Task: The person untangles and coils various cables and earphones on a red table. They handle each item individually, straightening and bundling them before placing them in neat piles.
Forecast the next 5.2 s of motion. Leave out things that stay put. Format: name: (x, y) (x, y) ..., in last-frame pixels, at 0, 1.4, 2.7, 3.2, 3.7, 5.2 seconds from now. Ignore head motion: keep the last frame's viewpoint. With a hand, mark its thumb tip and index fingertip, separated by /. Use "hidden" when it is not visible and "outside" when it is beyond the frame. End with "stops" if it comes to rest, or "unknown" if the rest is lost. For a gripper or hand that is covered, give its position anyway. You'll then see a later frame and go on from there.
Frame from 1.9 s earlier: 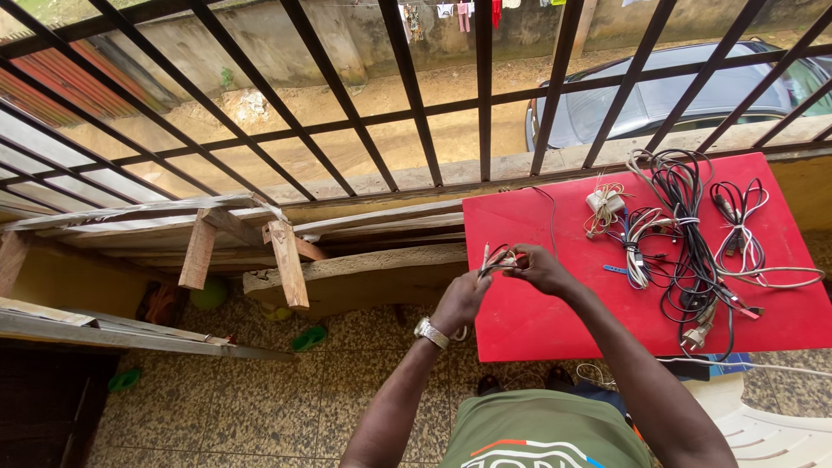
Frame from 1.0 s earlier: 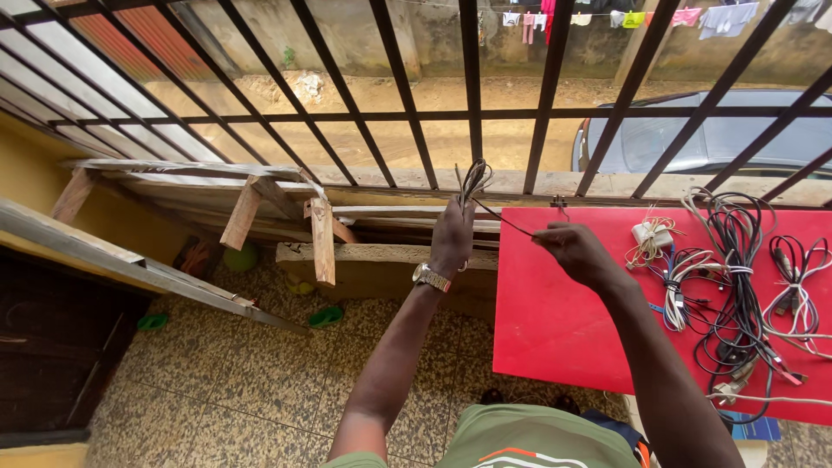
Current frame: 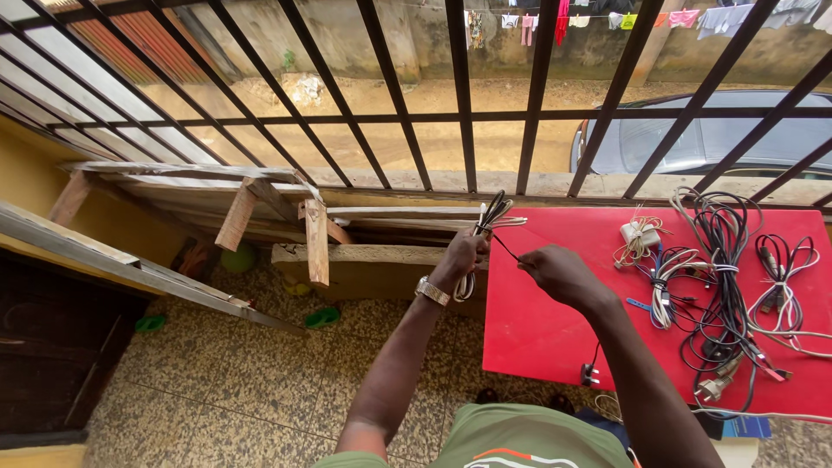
black and white cable bundle with black plug: (478, 237) (528, 238) (553, 313) (526, 249) (577, 329) (563, 296)
left hand: (487, 239)/(488, 243) (520, 239)/(512, 240) (532, 314)/(541, 309) (519, 258)/(515, 263) (554, 333)/(560, 333) (555, 329)/(543, 307)
right hand: (524, 267)/(522, 266) (550, 285)/(548, 284) (541, 279)/(543, 275) (541, 290)/(544, 292) (556, 308)/(553, 305) (546, 304)/(542, 310)

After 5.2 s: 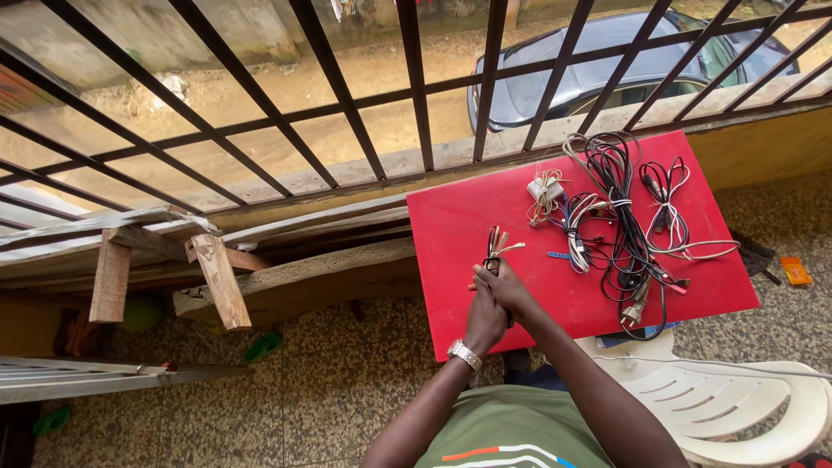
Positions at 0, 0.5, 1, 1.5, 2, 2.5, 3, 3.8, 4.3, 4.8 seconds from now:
black and white cable bundle with black plug: (493, 264) (443, 223) (445, 220) (479, 225) (479, 225) (479, 225) (424, 255) (438, 251) stops
white adapter with thin coiled wire: (545, 194) (545, 194) (545, 194) (545, 194) (545, 194) (545, 194) (545, 194) (545, 194) (529, 186) (454, 180)
left hand: (496, 290)/(479, 272) (455, 249)/(420, 232) (461, 245)/(422, 227) (510, 280)/(529, 281) (534, 279)/(515, 302) (562, 174)/(540, 145) (417, 240)/(402, 219) (454, 258)/(428, 248) (428, 267)/(409, 264) (417, 283)/(411, 281)
right hand: (481, 267)/(480, 273) (437, 253)/(436, 250) (463, 248)/(466, 237) (490, 323)/(484, 304) (515, 305)/(518, 290) (557, 368)/(554, 345) (536, 343)/(530, 325) (468, 270)/(465, 254) (519, 196)/(536, 172) (447, 190)/(438, 176)

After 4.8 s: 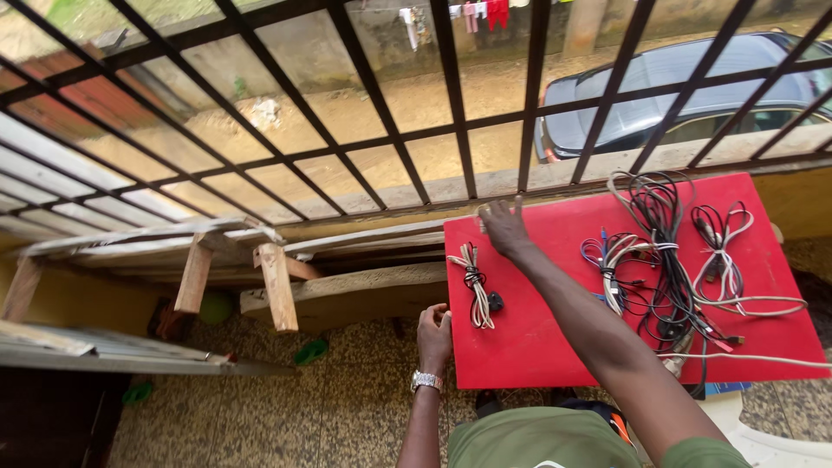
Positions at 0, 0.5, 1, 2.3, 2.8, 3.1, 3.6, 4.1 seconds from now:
white adapter with thin coiled wire: (498, 212) (477, 226) (481, 235) stops
blue, white and black cable bundle: (612, 270) (612, 270) (612, 270) (612, 270) (625, 270) (617, 265) (541, 291) (546, 317)
left hand: (449, 311)/(443, 308) (450, 314)/(444, 307) (536, 310)/(567, 321) (631, 285)/(629, 305) (651, 264)/(620, 232) (640, 256)/(622, 233) (561, 283)/(554, 274) (568, 314)/(559, 292)
right hand: (488, 222)/(481, 208) (487, 244)/(479, 207) (535, 345)/(536, 311) (625, 343)/(627, 327) (650, 349)/(648, 343) (650, 332)/(649, 329) (623, 301)/(628, 293) (597, 261)/(576, 262)

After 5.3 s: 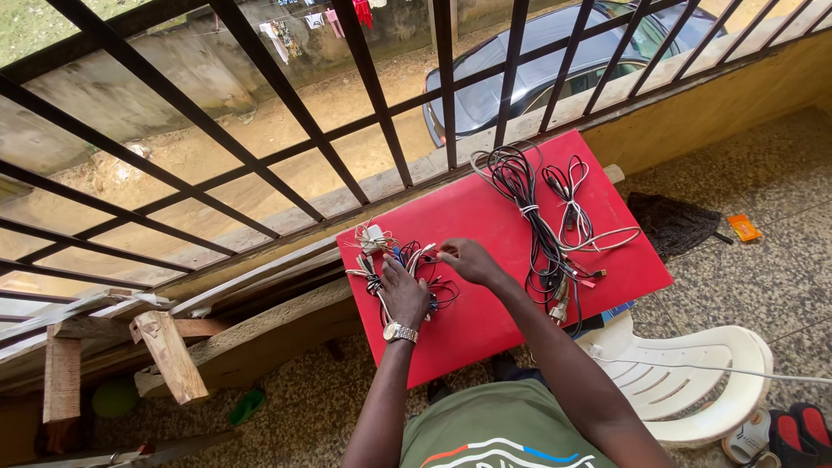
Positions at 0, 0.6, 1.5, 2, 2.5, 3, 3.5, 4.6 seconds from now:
large black and grey power cord bundle: (536, 225) (536, 225) (482, 249) (485, 243) (484, 246) (455, 254) stops
small black and white USB cable bundle: (572, 203) (572, 203) (572, 203) (572, 203) (572, 203) (561, 199) (485, 225) (479, 229)
left hand: (421, 278)/(383, 254) (457, 279)/(445, 252) (449, 294)/(446, 280) (505, 269)/(506, 246) (525, 283)/(536, 267) (483, 294)/(484, 289) (446, 271)/(444, 262) (466, 289)/(501, 277)
right hand: (440, 256)/(441, 248) (558, 201)/(568, 196) (478, 251)/(485, 240) (532, 252)/(535, 251) (550, 272)/(545, 272) (549, 214)/(575, 197) (480, 242)/(493, 221) (443, 315)/(460, 315)

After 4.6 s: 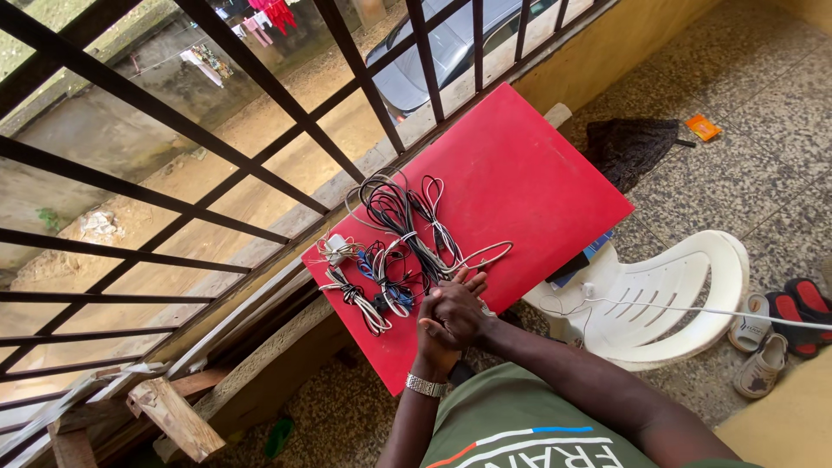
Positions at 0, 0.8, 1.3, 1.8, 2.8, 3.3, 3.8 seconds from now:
left hand: (435, 295)/(467, 271) (405, 325)/(417, 302) (421, 394)/(425, 379) (440, 371)/(429, 357) (444, 387)/(446, 393) unknown
right hand: (421, 326)/(440, 319) (484, 239)/(485, 210) (492, 217)/(498, 198) (472, 294)/(472, 258) (442, 172)/(451, 153) (456, 218)/(435, 198) (464, 219)/(459, 199)

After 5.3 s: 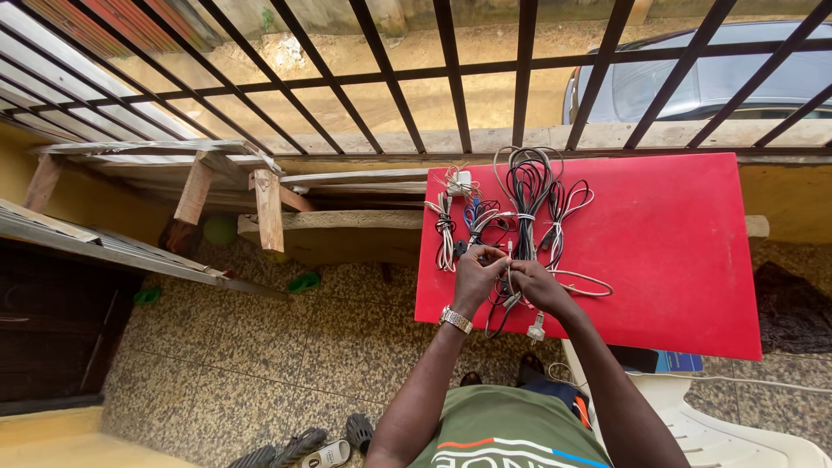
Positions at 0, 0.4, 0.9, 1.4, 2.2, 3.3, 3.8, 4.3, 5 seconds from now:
small black and white USB cable bundle: (558, 224) (558, 224) (558, 224) (558, 224) (565, 228) (713, 224) (707, 230) stops
short white cable: (508, 266) (504, 262) (495, 254) (474, 255) (499, 260) (499, 276) (501, 260) (491, 248) (478, 267)
left hand: (507, 259)/(501, 257) (502, 252)/(500, 244) (489, 246)/(506, 241) (456, 227)/(465, 227) (487, 223)/(496, 234) (492, 244)/(507, 242) (490, 244)/(500, 240) (488, 233)/(499, 226) (461, 239)/(471, 238)
right hand: (509, 275)/(507, 287) (506, 261)/(504, 277) (498, 253)/(488, 261) (481, 274)/(483, 285) (568, 236)/(572, 237) (699, 219)/(725, 219) (551, 229)/(549, 234) (500, 256)/(505, 273) (527, 222)/(550, 215)

